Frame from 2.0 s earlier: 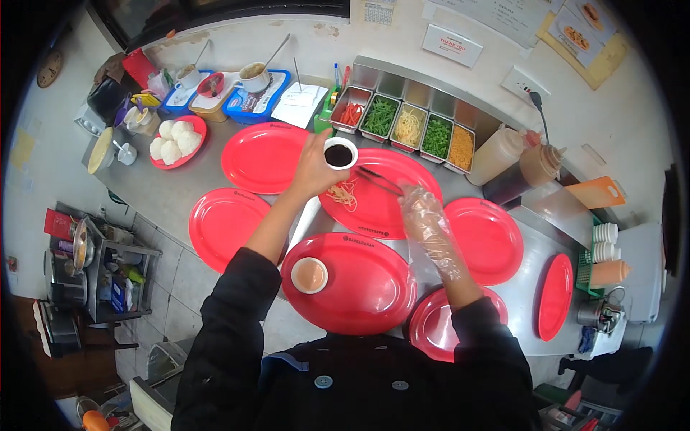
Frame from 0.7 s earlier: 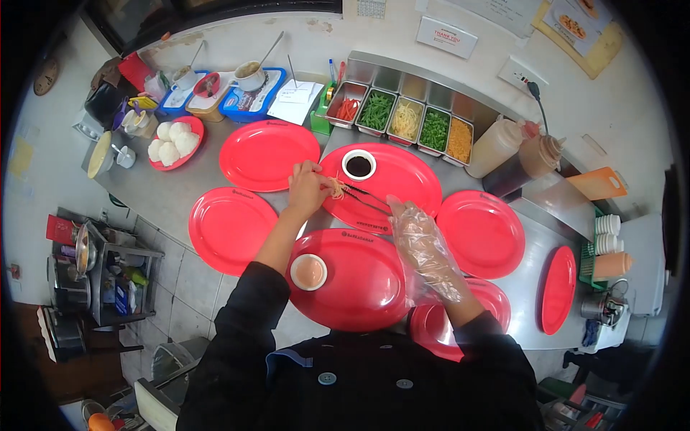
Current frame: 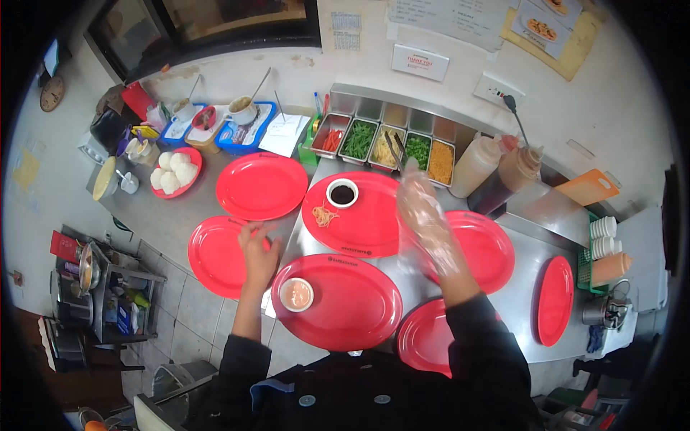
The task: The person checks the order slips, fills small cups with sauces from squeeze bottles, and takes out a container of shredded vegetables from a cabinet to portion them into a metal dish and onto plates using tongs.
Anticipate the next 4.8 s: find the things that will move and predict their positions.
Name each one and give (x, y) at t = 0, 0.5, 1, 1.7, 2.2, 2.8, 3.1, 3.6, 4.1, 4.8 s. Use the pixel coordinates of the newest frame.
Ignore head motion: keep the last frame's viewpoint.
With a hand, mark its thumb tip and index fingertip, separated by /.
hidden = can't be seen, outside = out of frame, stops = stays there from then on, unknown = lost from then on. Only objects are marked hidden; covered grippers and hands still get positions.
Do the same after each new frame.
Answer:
stainless steel cabinet door: hidden hidden hidden hidden (227, 315) (275, 339) (292, 345) (305, 339) (310, 342) (269, 338)
red plastic tub of shredded vegetables: hidden hidden hidden hidden hidden hidden hidden (266, 234) (256, 238) (209, 289)
left hand: (277, 239)/(273, 225) (240, 370)/(235, 364) (217, 399)/(219, 400) (165, 357)/(165, 353) (169, 331)/(171, 323) (195, 312)/(198, 306) (258, 232)/(260, 229) (266, 205)/(268, 203) (246, 209)/(249, 205) (200, 277)/(195, 277)
right hand: (402, 186)/(406, 172) (286, 206)/(300, 192) (194, 355)/(191, 341) (205, 254)/(209, 244) (183, 329)/(182, 319) (249, 370)/(263, 385) (268, 380)/(281, 396) (280, 386)/(287, 394) (285, 390)/(295, 400) (236, 367)/(248, 380)

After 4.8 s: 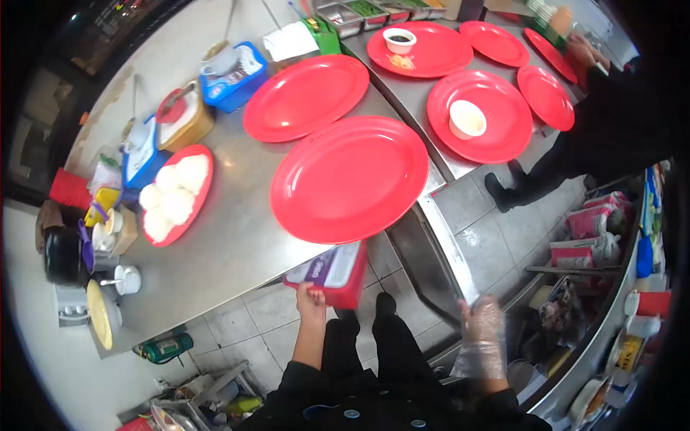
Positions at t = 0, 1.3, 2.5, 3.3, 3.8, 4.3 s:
red plastic tub of shredded vegetables: (331, 280) (208, 261) (187, 266) (204, 256) stops
red tub lid with purple ice cream label: (326, 265) (195, 255) (170, 295) stops
rectangular metal dish of shredded vegetables: hidden (381, 4) (381, 4) (381, 4) outside (266, 31)
left hand: (309, 280)/(304, 287) (159, 276)/(156, 266) (168, 328)/(174, 320) (132, 227)/(109, 223) (214, 78)/(188, 59) (224, 23)/(249, 31)
right hand: (461, 302)/(481, 300) (244, 261)/(218, 240) (193, 256)/(186, 246) outside outside outside

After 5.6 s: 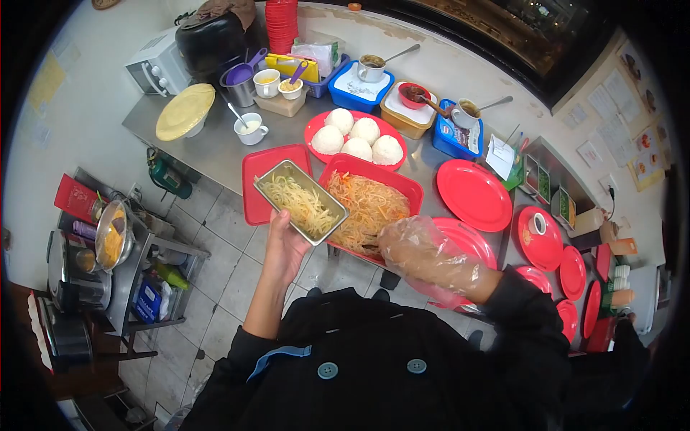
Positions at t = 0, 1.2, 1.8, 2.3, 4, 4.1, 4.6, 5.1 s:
black tongs: (375, 244) (412, 210) (413, 212) (401, 205) (415, 203) (411, 202) hidden hidden
rectangular metal dish of shredded vegetables: (301, 201) (367, 203) (319, 189) (320, 189) (316, 186) (312, 185) (319, 176) (323, 176)
left hand: (284, 207)/(294, 192) (358, 217)/(352, 192) (312, 200)/(311, 188) (311, 200)/(311, 189) (303, 199)/(310, 187) (297, 195)/(308, 183) (300, 192)/(312, 179) unknown
right hand: (388, 248)/(393, 250) (479, 237)/(472, 211) (435, 223)/(436, 216) (419, 206)/(421, 202) (434, 204)/(439, 199) (435, 204)/(439, 197) (415, 194)/(423, 185) unknown

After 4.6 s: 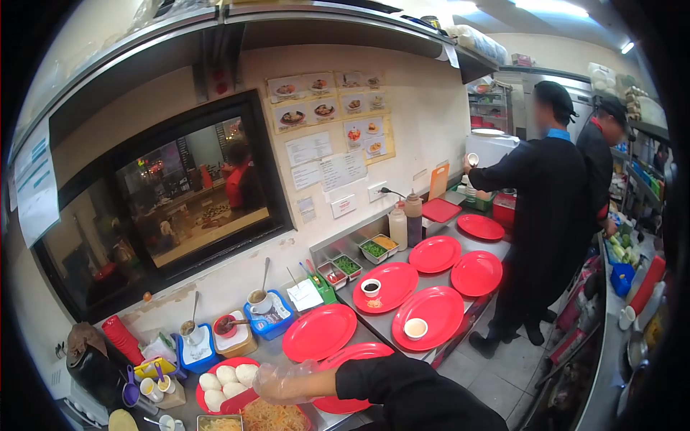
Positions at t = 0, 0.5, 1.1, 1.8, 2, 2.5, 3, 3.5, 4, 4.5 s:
black tongs: hidden hidden (295, 414) (303, 397) (305, 392) (311, 376) (256, 401) (259, 392) (237, 366) (215, 400)
rectangular metal dish of shredded vegetables: (220, 425) (220, 423) (219, 421) (220, 430) outside outside outside outside (232, 414) (240, 415)

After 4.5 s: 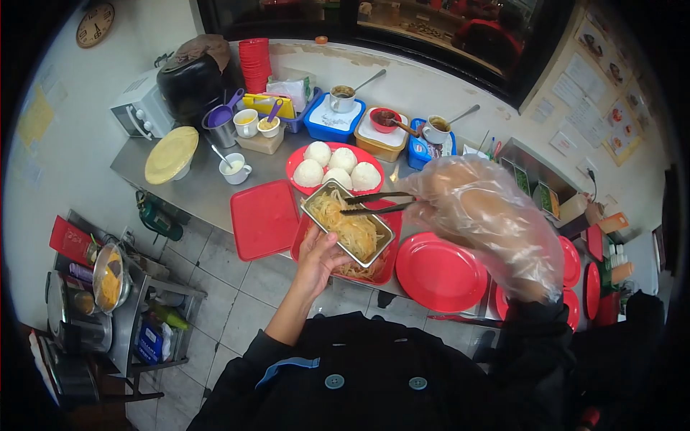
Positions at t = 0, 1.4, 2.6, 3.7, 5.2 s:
black tongs: (381, 203) (409, 219) (378, 199) (375, 198) (427, 193)
rectangular metal dish of shredded vegetables: (347, 222) (302, 209) (349, 222) (351, 228) (320, 208)
left hand: (334, 231)/(335, 213) (293, 218)/(294, 208) (332, 229)/(337, 212) (334, 235)/(338, 218) (306, 216)/(307, 207)
right hand: (423, 225)/(418, 207) (431, 224)/(438, 217) (417, 208)/(416, 189) (413, 230)/(413, 206) (473, 201)/(470, 188)

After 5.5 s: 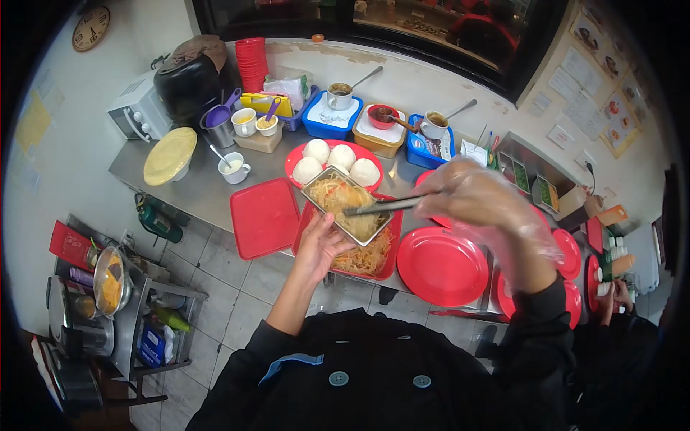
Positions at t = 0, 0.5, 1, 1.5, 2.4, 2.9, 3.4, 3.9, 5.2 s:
black tongs: (388, 205) (390, 204) (364, 200) (360, 191) (360, 197) (330, 214) (279, 222) (267, 241) (350, 229)
rectangular metal dish of shredded vegetables: (346, 205) (338, 209) (339, 214) (327, 203) (331, 212) (311, 221) (276, 252) (265, 274) (295, 229)
left hand: (327, 210)/(337, 202) (319, 214)/(327, 200) (314, 216)/(332, 208) (304, 211)/(320, 201) (319, 224)/(316, 203) (294, 234)/(296, 210) (244, 256)/(276, 231) (230, 278)/(265, 250) (278, 241)/(285, 222)
right hand: (432, 201)/(430, 186) (423, 226)/(414, 197) (405, 206)/(394, 173) (390, 226)/(392, 192) (400, 215)/(399, 183) (378, 230)/(371, 193) (333, 225)/(315, 189) (313, 246)/(294, 213) (376, 234)/(378, 214)

